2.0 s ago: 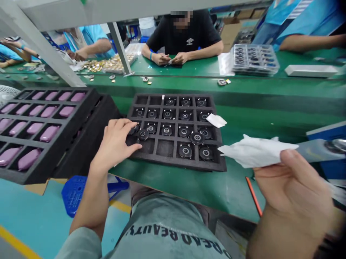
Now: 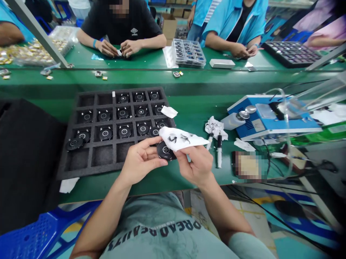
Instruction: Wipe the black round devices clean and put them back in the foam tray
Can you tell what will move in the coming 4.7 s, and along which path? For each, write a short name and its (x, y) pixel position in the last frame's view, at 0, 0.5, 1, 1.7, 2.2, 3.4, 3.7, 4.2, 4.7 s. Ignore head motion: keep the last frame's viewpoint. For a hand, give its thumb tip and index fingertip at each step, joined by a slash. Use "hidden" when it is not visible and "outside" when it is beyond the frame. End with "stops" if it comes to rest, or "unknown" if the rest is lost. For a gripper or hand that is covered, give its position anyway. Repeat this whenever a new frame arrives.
white cleaning cloth: (181, 140) (179, 144) (173, 141) (182, 134) (170, 139) (177, 138) (196, 136) (190, 137) (192, 135)
black round device: (165, 150) (163, 148) (161, 147) (159, 143) (161, 145) (165, 149) (163, 148) stops
left hand: (170, 163)/(164, 139) (170, 162)/(162, 138) (171, 163)/(159, 140) (167, 154)/(156, 134) (170, 158)/(158, 137) (173, 165)/(162, 143) (171, 164)/(160, 140) (171, 161)/(158, 138) (170, 160)/(160, 138)
right hand: (175, 151)/(171, 157) (178, 155)/(176, 162) (178, 151)/(179, 156) (195, 126)/(192, 128) (177, 145)/(176, 150) (188, 131)/(185, 135) (209, 125)/(205, 127) (203, 125)/(199, 128) (209, 123)/(204, 125)

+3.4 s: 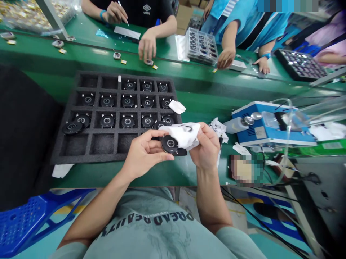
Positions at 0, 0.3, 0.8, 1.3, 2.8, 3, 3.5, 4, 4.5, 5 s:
white cleaning cloth: (184, 134) (204, 135) (198, 135) (201, 133) (216, 131) (206, 131) (202, 141) (194, 142) (196, 136) (202, 141)
black round device: (170, 144) (169, 142) (168, 140) (169, 140) (185, 138) (188, 141) (183, 142) (178, 144) (180, 147) (182, 146)
left hand: (178, 162)/(167, 137) (176, 160)/(165, 134) (176, 157)/(164, 132) (175, 156)/(165, 131) (194, 154)/(180, 128) (197, 158)/(185, 131) (192, 158)/(181, 132) (192, 161)/(182, 137) (193, 162)/(184, 140) (191, 161)/(182, 138)
right hand: (198, 128)/(192, 132) (220, 124)/(215, 126) (215, 124)/(210, 126) (223, 122)/(216, 124) (231, 133)/(225, 138) (208, 141)/(204, 144) (198, 151)/(195, 158) (193, 156)/(192, 162) (192, 149)/(189, 154) (198, 155)/(196, 161)

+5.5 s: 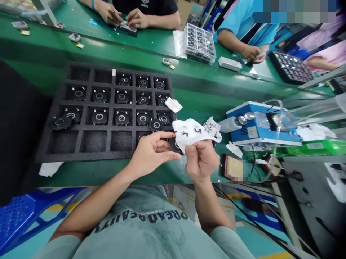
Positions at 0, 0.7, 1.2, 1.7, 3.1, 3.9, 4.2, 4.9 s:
white cleaning cloth: (191, 133) (197, 139) (197, 139) (187, 139) (181, 133) (189, 144) (201, 143) (210, 146)
black round device: (176, 145) (177, 143) (176, 143) (173, 145) hidden (175, 141) (174, 139) (168, 146)
left hand: (186, 162)/(176, 137) (184, 161)/(175, 134) (184, 161)/(175, 134) (186, 162)/(177, 137) (177, 148)/(173, 136) (179, 152)/(173, 134) (179, 152)/(170, 132) (170, 157)/(160, 134)
right hand: (189, 147)/(187, 152) (194, 154)/(192, 159) (193, 153)/(192, 158) (192, 156)/(188, 159) (186, 149)/(180, 155) (198, 145)/(193, 147) (219, 138)/(213, 138) (226, 143)/(222, 144)

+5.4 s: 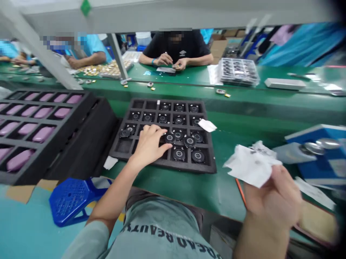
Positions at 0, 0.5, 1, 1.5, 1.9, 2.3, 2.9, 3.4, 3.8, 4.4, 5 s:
white cleaning cloth: (251, 165) (245, 163) (244, 164) (238, 160) (252, 156) (264, 155) (250, 159) (241, 161) (232, 158) (265, 155) (236, 153)
black round device: (125, 133) (125, 135) (126, 133) (116, 124) (220, 154) (231, 158) (228, 162) (226, 159) (224, 164) (226, 157) (225, 158)
left hand: (170, 146)/(168, 132) (123, 140)/(122, 131) (124, 138)/(123, 130) (123, 133)/(111, 121) (227, 168)/(212, 145) (237, 173)/(226, 148) (235, 176)/(223, 153) (235, 176)/(221, 151) (237, 180)/(225, 156) (236, 174)/(220, 149) (235, 174)/(219, 153)
right hand: (268, 165)/(267, 165) (262, 163)/(258, 157) (264, 164)/(259, 163) (256, 157)/(251, 158) (277, 158)/(270, 159) (266, 160)/(258, 161) (245, 166)/(240, 170) (244, 172)/(241, 176) (246, 164)/(239, 168) (289, 157)/(280, 159) (249, 161)/(241, 161)

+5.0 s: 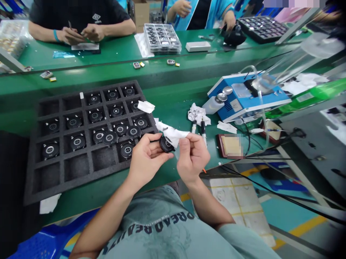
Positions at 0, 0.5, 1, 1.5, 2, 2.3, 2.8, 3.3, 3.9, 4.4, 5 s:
white cleaning cloth: (173, 135) (166, 140) (170, 139) (200, 131) (189, 118) (183, 124) (170, 139) (173, 139) (173, 143) (169, 143) (168, 143)
black round device: (167, 143) (170, 151) (168, 148) (167, 144) (165, 140) (162, 138) (162, 138) (161, 138) (164, 138) (161, 139) (160, 142)
left hand: (178, 156)/(162, 140) (180, 161)/(166, 141) (177, 163)/(164, 143) (174, 161)/(160, 137) (172, 154)/(157, 134) (170, 149)/(154, 131) (170, 149)/(155, 131) (169, 149)/(154, 131) (172, 150)/(156, 132) (174, 151)/(155, 134) (171, 152)/(158, 138)
right hand: (183, 139)/(179, 141) (179, 136)/(174, 137) (184, 134)/(179, 137) (215, 120)/(211, 121) (206, 105)/(203, 111) (195, 117)/(189, 121) (185, 124)/(186, 126) (181, 131)/(178, 131) (180, 137)/(180, 139) (171, 142)/(169, 146) (166, 137)/(166, 139)

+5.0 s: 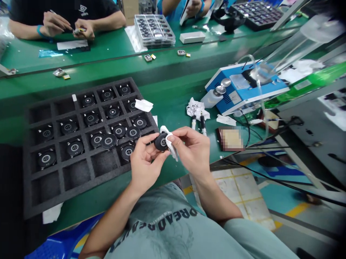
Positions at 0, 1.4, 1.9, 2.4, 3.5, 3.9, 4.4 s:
white cleaning cloth: (170, 142) (162, 134) (170, 138) (170, 142) (168, 141) (179, 142) (185, 125)
black round device: (162, 142) (166, 145) (166, 144) (166, 147) (165, 148) (169, 144) (162, 144)
left hand: (174, 152)/(159, 138) (177, 150)/(165, 133) (176, 154)/(165, 135) (178, 157)/(168, 137) (175, 155)/(166, 138) (177, 155)/(164, 139) (172, 156)/(155, 137)
right hand: (167, 136)/(168, 138) (162, 139)/(163, 140) (174, 141)/(176, 144) (172, 146)/(172, 150) (169, 143)/(169, 148) (181, 134)/(180, 140) (190, 110)/(186, 116)

